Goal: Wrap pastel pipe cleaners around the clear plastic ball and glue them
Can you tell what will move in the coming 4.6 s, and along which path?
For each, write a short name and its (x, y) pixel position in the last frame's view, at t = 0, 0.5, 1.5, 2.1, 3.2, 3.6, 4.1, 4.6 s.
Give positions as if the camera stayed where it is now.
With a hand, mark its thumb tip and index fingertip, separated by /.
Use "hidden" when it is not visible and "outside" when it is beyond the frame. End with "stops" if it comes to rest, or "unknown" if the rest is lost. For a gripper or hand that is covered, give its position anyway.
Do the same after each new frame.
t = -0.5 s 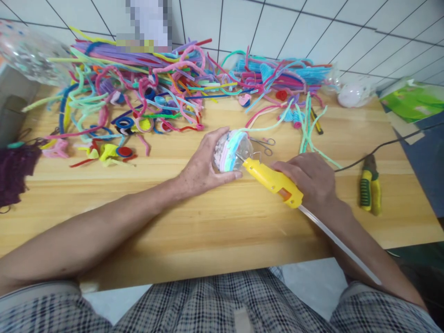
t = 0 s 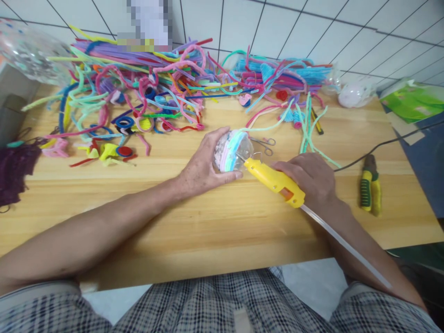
right hand: (279, 185)/(270, 168) (279, 179)/(267, 165) (276, 177)/(268, 168) (277, 177)/(268, 170) (275, 174)/(272, 170) stops

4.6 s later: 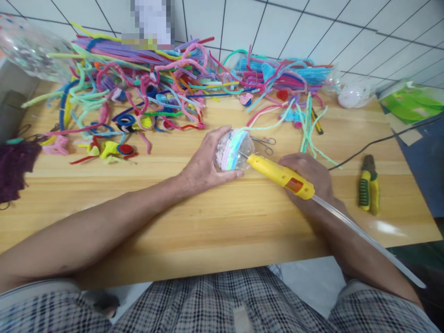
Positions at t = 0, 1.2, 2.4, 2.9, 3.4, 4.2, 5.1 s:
yellow hot glue gun: (282, 176) (281, 176) (393, 107) (373, 120) (364, 126) stops
long mint green pipe cleaner: (278, 122) (278, 122) (278, 122) (278, 122) (278, 122) (277, 124) (337, 72)
left hand: (242, 179)/(233, 128) (242, 179)/(233, 128) (238, 175)/(229, 128) (236, 172)/(228, 128) (239, 176)/(230, 131) (240, 176)/(235, 133) (243, 178)/(238, 133)
right hand: (275, 171)/(274, 169) (276, 172)/(275, 171) (340, 126)/(337, 126) unknown

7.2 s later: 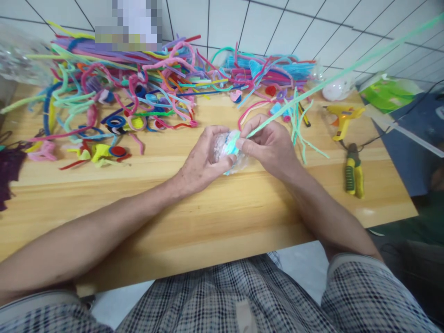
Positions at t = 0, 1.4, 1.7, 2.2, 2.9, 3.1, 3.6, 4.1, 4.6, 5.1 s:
long mint green pipe cleaner: (330, 80) (313, 84) (317, 84) (314, 84) (305, 83) (303, 82) (287, 90) (281, 85) (277, 81) (282, 96)
left hand: (239, 159)/(229, 135) (235, 162)/(229, 134) (235, 161)/(229, 134) (235, 161)/(228, 134) (233, 163)/(228, 135) (232, 164)/(227, 135) (232, 167)/(230, 136) (234, 164)/(231, 135) (233, 163)/(231, 136) (231, 162)/(226, 133)

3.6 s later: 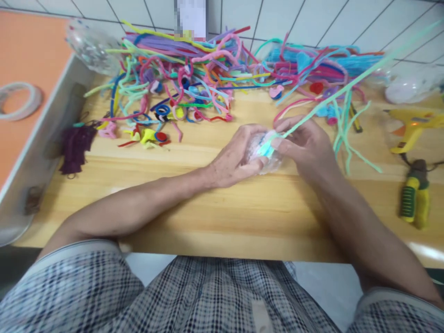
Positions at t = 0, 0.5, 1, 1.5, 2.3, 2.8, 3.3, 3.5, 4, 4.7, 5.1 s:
long mint green pipe cleaner: (350, 85) (344, 79) (342, 74) (343, 92) (340, 84) (327, 90) (329, 90) (333, 89) (327, 94) (333, 105) (335, 106)
left hand: (265, 165)/(267, 133) (267, 163)/(268, 132) (266, 161)/(267, 134) (264, 160)/(263, 130) (267, 164)/(266, 130) (269, 155)/(265, 133) (267, 158)/(262, 129) (266, 160)/(266, 131) (265, 157)/(260, 138) (267, 157)/(265, 134) (269, 153)/(270, 132)
right hand: (264, 142)/(276, 133) (266, 140)/(275, 132) (268, 141)/(274, 138) (270, 137)/(276, 137) (273, 134)/(273, 133) (269, 138)/(270, 134) stops

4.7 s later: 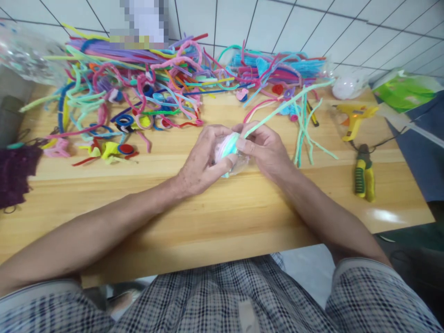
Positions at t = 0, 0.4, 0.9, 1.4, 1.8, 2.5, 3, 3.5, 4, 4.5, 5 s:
long mint green pipe cleaner: (284, 105) (286, 106) (283, 112) (288, 111) (289, 110) (289, 113) (289, 114) (271, 95) (275, 103) (268, 84) (260, 103)
left hand: (237, 158)/(234, 136) (238, 154)/(238, 133) (237, 155)/(241, 129) (240, 172)/(247, 130) (238, 171)/(248, 130) (237, 172)/(247, 129) (237, 167)/(247, 129) (236, 166)/(246, 127) (235, 164)/(249, 137) (231, 157)/(243, 133) (229, 157)/(241, 133)
right hand: (234, 143)/(241, 139) (236, 140)/(241, 138) (236, 139)/(243, 137) (239, 137)/(245, 136) (238, 137)/(246, 136) (237, 140)/(244, 137) (237, 139)/(246, 138) (235, 145)/(242, 137) (235, 144)/(240, 130) (235, 148)/(245, 140) (229, 159)/(234, 145)

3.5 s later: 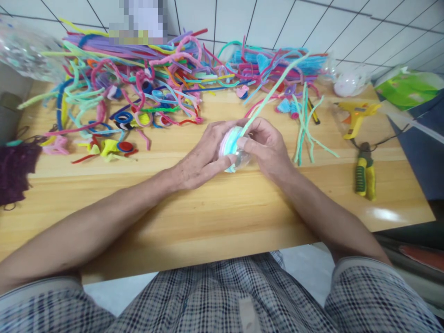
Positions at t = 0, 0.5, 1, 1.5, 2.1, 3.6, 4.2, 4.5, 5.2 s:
long mint green pipe cleaner: (271, 92) (275, 100) (268, 80) (260, 100) (260, 102) (245, 130) (225, 137) (251, 121) (251, 119)
left hand: (235, 164)/(246, 124) (234, 162)/(248, 135) (231, 155)/(243, 131) (228, 155)/(241, 131) (231, 157)/(245, 132) (227, 157)/(237, 134) (227, 151)/(228, 128) (227, 147)/(231, 126) (229, 147)/(232, 125)
right hand: (235, 142)/(241, 134) (234, 141)/(240, 127) (235, 146)/(245, 137) (228, 157)/(233, 143) (228, 161)/(231, 146) (238, 151)/(232, 137) (221, 171)/(227, 142) (223, 170)/(225, 142) (226, 168)/(224, 141)

